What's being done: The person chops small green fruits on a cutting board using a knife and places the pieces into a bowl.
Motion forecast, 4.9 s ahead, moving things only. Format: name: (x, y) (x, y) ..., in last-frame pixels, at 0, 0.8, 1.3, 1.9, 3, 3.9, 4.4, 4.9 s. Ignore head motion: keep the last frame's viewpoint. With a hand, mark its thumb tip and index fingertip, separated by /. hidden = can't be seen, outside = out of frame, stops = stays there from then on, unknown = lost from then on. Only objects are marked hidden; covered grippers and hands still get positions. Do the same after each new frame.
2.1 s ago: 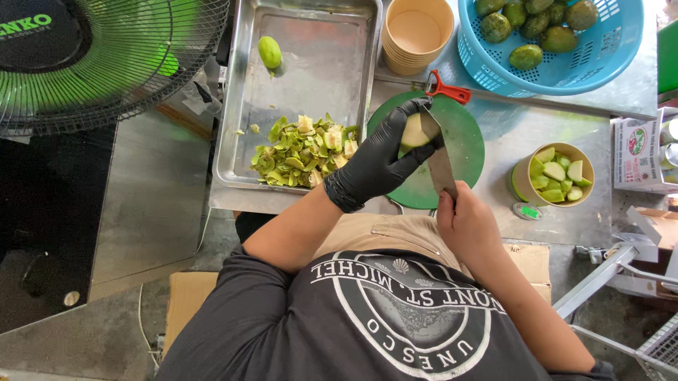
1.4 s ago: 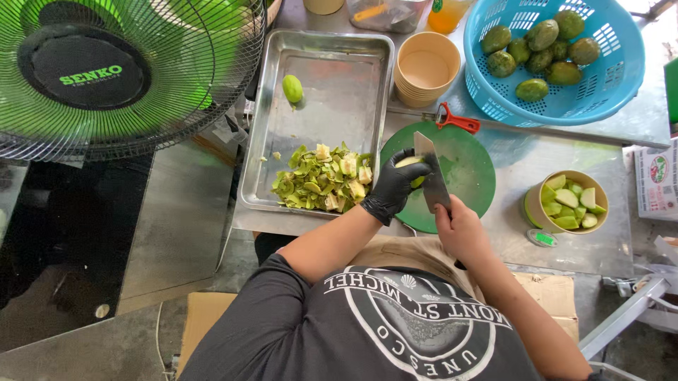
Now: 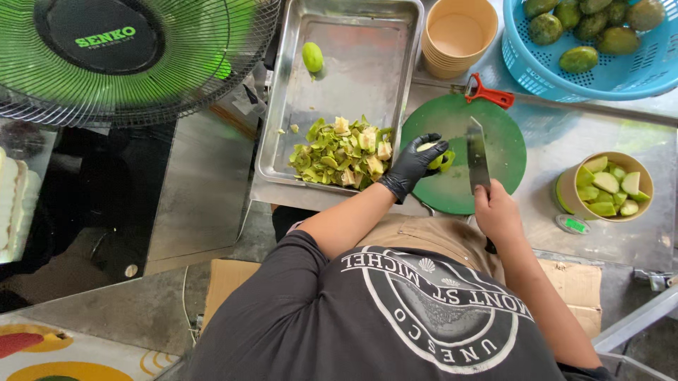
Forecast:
kitchen knife with black handle: (480, 175) (475, 180) (481, 173) (478, 162) (456, 171) (455, 167) (448, 169) (459, 174)
peeled green fruit with pale core: (430, 153) (447, 143) (448, 138) (460, 132) (433, 154) (438, 165) (433, 170) (436, 163)
left hand: (441, 148)/(438, 138) (458, 163)/(457, 123) (466, 158)/(473, 132) (476, 133)/(478, 114) (452, 155)/(458, 150) (443, 156)/(445, 146) (438, 157)/(437, 144) (441, 158)/(451, 145)
right hand: (477, 187)/(482, 190) (477, 203)/(479, 202) (476, 192)/(476, 197) (465, 176)/(466, 183) (456, 185)/(458, 185) (455, 186)/(456, 185) (454, 185)/(460, 188) (460, 193)/(462, 194)

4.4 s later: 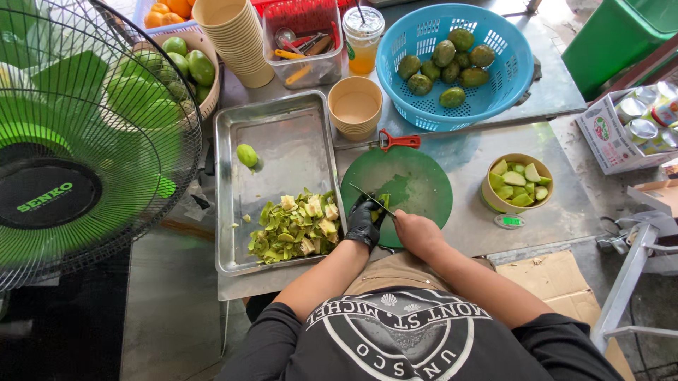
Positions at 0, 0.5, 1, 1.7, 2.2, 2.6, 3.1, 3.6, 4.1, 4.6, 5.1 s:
kitchen knife with black handle: (383, 207) (393, 209) (396, 205) (409, 211) (398, 219) (390, 211) (377, 202) (364, 202) (371, 194) (388, 197) (384, 207)
peeled green fruit with pale core: (375, 213) (373, 206) (377, 206) (356, 195) (362, 198) (358, 195) (360, 197) (358, 200) (360, 193) stops
left hand: (374, 201)/(369, 191) (375, 201)/(380, 188) (379, 198)/(379, 189) (364, 206)/(354, 173) (375, 210)/(360, 179) (374, 207)/(369, 175) (365, 183)/(361, 181) (348, 187)/(357, 186) (348, 181)/(355, 177) (357, 181)/(361, 172) (353, 179)/(364, 174)
right hand: (393, 219)/(400, 220) (400, 224)/(403, 225) (406, 215)/(414, 217) (412, 223)/(414, 225) (404, 234)/(407, 233) (397, 230)/(402, 230) (379, 221)/(376, 219) (375, 217)/(381, 217) (386, 206)/(390, 205) (397, 211)/(403, 212) (390, 220)/(397, 222)

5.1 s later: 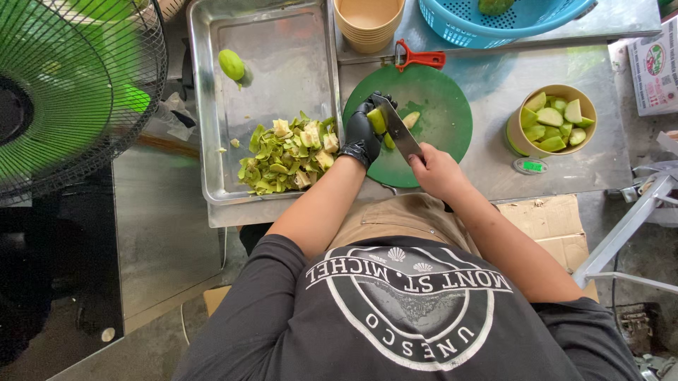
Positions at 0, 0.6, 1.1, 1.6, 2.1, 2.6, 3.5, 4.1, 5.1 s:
kitchen knife with black handle: (405, 141) (398, 140) (405, 138) (399, 130) (421, 130) (407, 147) (486, 173) (544, 224) (539, 217)
peeled green fruit with pale core: (377, 121) (373, 124) (381, 122) (383, 123) (376, 124) (376, 130) (390, 137) stops
bunch of green fruit slices: (403, 127) (403, 127) (403, 127) (403, 127) (403, 127) (403, 127) (439, 113) (602, 86) (630, 113)
left hand: (369, 101)/(383, 96) (361, 109)/(375, 103) (388, 130)/(393, 110) (390, 130)/(391, 105) (385, 130)/(384, 102) (378, 120)/(381, 102) (406, 123)/(402, 107) (538, 90)/(535, 71) (556, 135)/(563, 122)
right hand: (411, 156)/(417, 159) (405, 153)/(413, 154) (410, 155)/(419, 157) (410, 145)/(415, 147) (425, 145)/(434, 147) (413, 162)/(419, 164) (478, 185)/(479, 187) (534, 234)/(530, 232) (527, 229)/(525, 223)

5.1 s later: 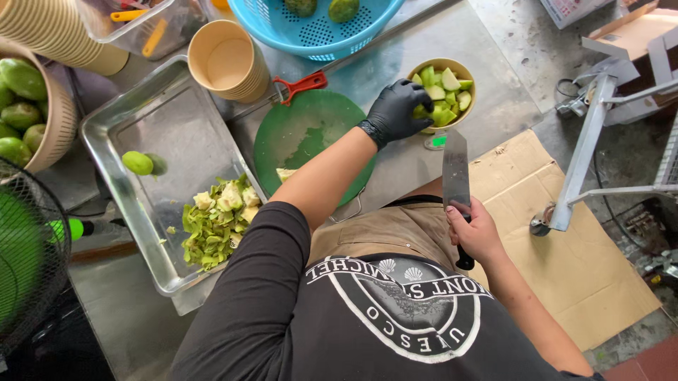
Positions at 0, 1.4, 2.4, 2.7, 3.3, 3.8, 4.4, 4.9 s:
kitchen knife with black handle: (458, 194) (507, 187) (354, 191) (334, 178) (343, 179) (349, 177) (352, 180) (331, 194)
peeled green fruit with pale core: (286, 175) hidden (300, 160) (302, 155) (299, 177) (299, 173) (290, 155) (267, 171)
left hand: (430, 117)/(430, 103) (348, 132)/(347, 112) (307, 161)/(299, 152) (302, 152)/(303, 157) (299, 185)/(298, 182) (309, 179)/(291, 150) (301, 164)/(295, 135) (283, 181)/(271, 153)
right hand: (449, 210)/(449, 203) (491, 202)/(496, 201) (357, 202)/(355, 195) (337, 190)/(343, 188) (348, 195)/(352, 186) (357, 193)/(361, 191) (362, 187)/(353, 189) (343, 209)/(336, 199)

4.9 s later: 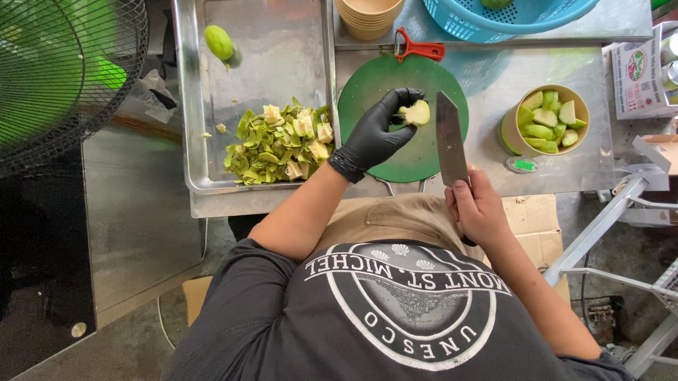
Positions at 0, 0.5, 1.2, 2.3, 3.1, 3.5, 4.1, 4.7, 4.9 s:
kitchen knife with black handle: (453, 164) (447, 167) (438, 162) (424, 153) (415, 137) hidden hidden (421, 142) (411, 140)
peeled green fruit with pale core: (416, 113) (407, 140) (407, 132) (413, 142) (409, 141) (410, 149) (410, 149) (412, 142) (404, 141)
left hand: (414, 131)/(420, 100) (405, 151)/(406, 136) (410, 141)/(399, 130) (412, 150)/(409, 140) (408, 147)/(402, 140) (471, 74)/(468, 41) (473, 110)/(485, 62) (421, 146)/(414, 127) (408, 149)/(397, 138)
right hand: (461, 181)/(453, 170) (452, 181)/(455, 148) (446, 183)/(449, 144) (433, 177)/(431, 140) (423, 166)/(418, 126) (427, 175)/(418, 133) (434, 176)/(416, 141) (434, 165)/(424, 129) (426, 163)/(417, 128)

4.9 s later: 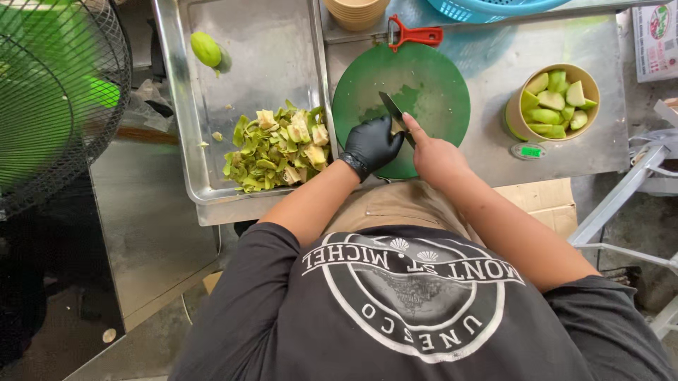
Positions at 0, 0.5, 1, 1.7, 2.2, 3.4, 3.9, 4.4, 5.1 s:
kitchen knife with black handle: (404, 126) (414, 125) (406, 127) (406, 126) (410, 114) (424, 137) (451, 114) (442, 100) (442, 100)
peeled green fruit with pale core: (397, 126) (409, 127) (406, 123) (406, 120) (405, 120) (406, 118) (403, 117) (414, 111) (372, 113)
left hand: (401, 135)/(389, 124) (407, 135)/(403, 136) (400, 140)/(400, 139) (397, 137)/(398, 133) (401, 135)/(396, 135) (401, 133)/(394, 136) (399, 131)/(392, 133) (408, 130)/(401, 130) (375, 110)/(373, 116)
right hand: (420, 149)/(409, 113) (428, 146)/(434, 143) (428, 152)/(426, 143) (423, 143)/(421, 135) (419, 132)/(427, 131) (439, 154)/(441, 149) (448, 138)/(456, 121) (411, 116)/(416, 102) (535, 91)/(521, 88)

